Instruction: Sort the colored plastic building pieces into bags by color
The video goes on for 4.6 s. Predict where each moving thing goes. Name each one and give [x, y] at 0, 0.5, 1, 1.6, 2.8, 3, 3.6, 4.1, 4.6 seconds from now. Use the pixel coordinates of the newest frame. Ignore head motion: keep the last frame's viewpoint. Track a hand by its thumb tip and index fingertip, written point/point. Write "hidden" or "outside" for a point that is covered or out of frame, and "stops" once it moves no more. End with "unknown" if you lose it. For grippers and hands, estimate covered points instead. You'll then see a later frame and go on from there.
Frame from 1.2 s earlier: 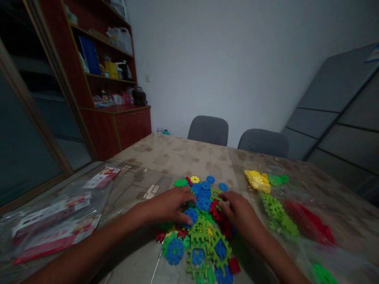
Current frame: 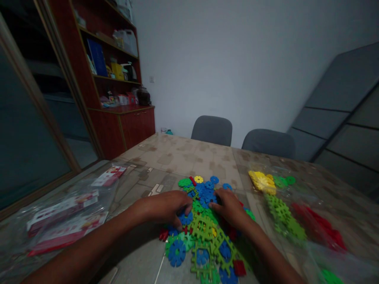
bunch of blue gears: hidden hidden hidden hidden [200, 195] [201, 195] [202, 199] [222, 191] [364, 228]
left hand: [177, 232]/[185, 216] [173, 232]/[188, 209] [189, 213]/[197, 206] [185, 225]/[189, 208] [202, 193]/[197, 195] [203, 190]/[196, 197] [202, 188]/[206, 182] [199, 179]/[202, 176] [205, 197]/[209, 198]
right hand: [211, 205]/[211, 200] [212, 204]/[212, 198] [209, 203]/[206, 192] [210, 204]/[208, 197] [203, 199]/[207, 196] [204, 197]/[207, 192] [199, 200]/[201, 196] [231, 195]/[230, 191] outside/[366, 226]

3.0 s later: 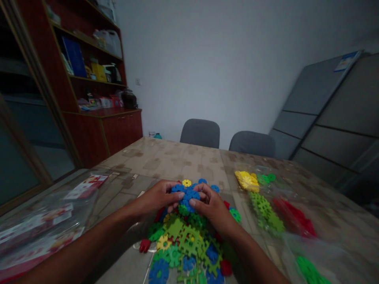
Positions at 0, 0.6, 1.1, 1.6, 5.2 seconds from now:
bunch of blue gears: [189, 199] [190, 203] [209, 193] [327, 216] outside
left hand: [188, 194]/[182, 201] [188, 192]/[193, 185] [185, 184]/[188, 180] [192, 201]/[196, 201] [186, 230]/[200, 225]
right hand: [189, 201]/[193, 195] [185, 204]/[187, 200] [215, 196]/[214, 193] [337, 212]/[326, 213] unknown

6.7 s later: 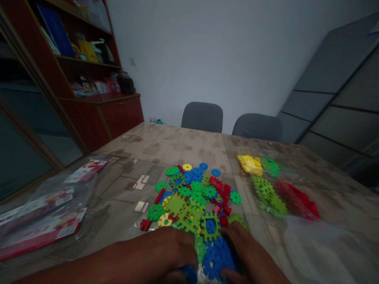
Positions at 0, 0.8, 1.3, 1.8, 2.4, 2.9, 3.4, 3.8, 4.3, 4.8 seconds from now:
bunch of blue gears: [217, 259] [219, 257] [214, 250] [218, 245] [274, 252] [323, 259] [309, 252] stops
left hand: [188, 283]/outside [200, 267]/[202, 252] [200, 256]/[206, 237] [192, 234]/[201, 223] [178, 202]/[181, 200] [174, 198]/[178, 197] [170, 202]/[176, 197] [166, 230]/[190, 205] [171, 213]/[185, 198] [176, 238]/[191, 219]
right hand: [228, 278]/[215, 239] [214, 269]/[214, 256] [213, 248]/[202, 235] [219, 237]/[210, 239] unknown

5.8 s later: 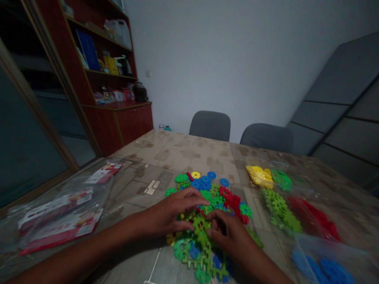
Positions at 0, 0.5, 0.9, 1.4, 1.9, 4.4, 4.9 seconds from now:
lime green window piece: [201, 229] [194, 223] [227, 200] [229, 202] [221, 219] hidden hidden
lime green square plates: hidden [168, 231] [168, 231] hidden hidden outside [181, 280]
left hand: [197, 232]/[213, 207] [184, 193]/[189, 182] [183, 200]/[191, 184] [177, 257]/[210, 223] [182, 271]/[201, 235] unknown
right hand: [209, 231]/[206, 226] [203, 240]/[199, 220] [234, 211]/[232, 198] [234, 214]/[236, 207] [232, 233]/[234, 228] [199, 271]/[191, 255] [189, 266]/[187, 270]

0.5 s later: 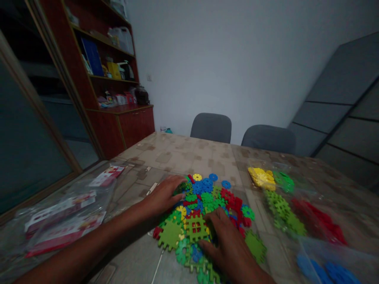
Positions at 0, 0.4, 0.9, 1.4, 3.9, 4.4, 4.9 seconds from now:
lime green window piece: [196, 226] [229, 202] [230, 204] [223, 221] hidden hidden hidden
lime green square plates: [171, 234] [171, 234] hidden hidden outside [183, 283] [258, 226]
left hand: [185, 195]/[191, 184] [185, 202]/[193, 186] [180, 260]/[212, 225] [185, 274]/[203, 238] unknown
right hand: [205, 243]/[201, 223] [236, 213]/[234, 201] [236, 216]/[237, 209] [235, 236]/[237, 230] [201, 274]/[193, 259] [191, 269]/[189, 273] [255, 245]/[248, 216]

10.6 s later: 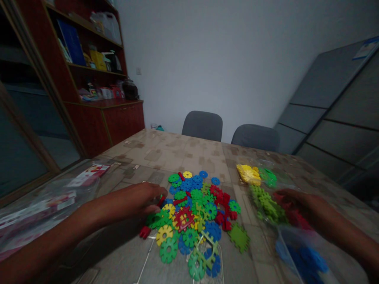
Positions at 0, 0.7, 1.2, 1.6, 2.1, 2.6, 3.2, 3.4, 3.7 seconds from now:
lime green square frame: [206, 249] [206, 249] [204, 255] [207, 218] [207, 211] stops
green gear: [197, 267] [197, 267] [197, 267] [197, 267] [197, 267] [194, 265] [200, 234] [192, 234] [188, 232]
green gear: hidden hidden hidden hidden hidden [156, 221] [154, 221] [151, 239] [161, 259]
left hand: [159, 211]/[167, 209] [150, 216]/[164, 207] [160, 225]/[180, 205] [163, 226]/[183, 207] [160, 223]/[170, 212] [142, 224]/[156, 218] [149, 226]/[160, 222] [147, 244]/[166, 238] [152, 267]/[174, 257]
right hand: [290, 199]/[278, 199] [279, 201]/[268, 200] [216, 265]/[203, 239] [202, 244]/[194, 239] [200, 232]/[196, 233] [206, 267]/[196, 255] [206, 237]/[200, 238] [198, 238]/[191, 239] [194, 238]/[186, 218]

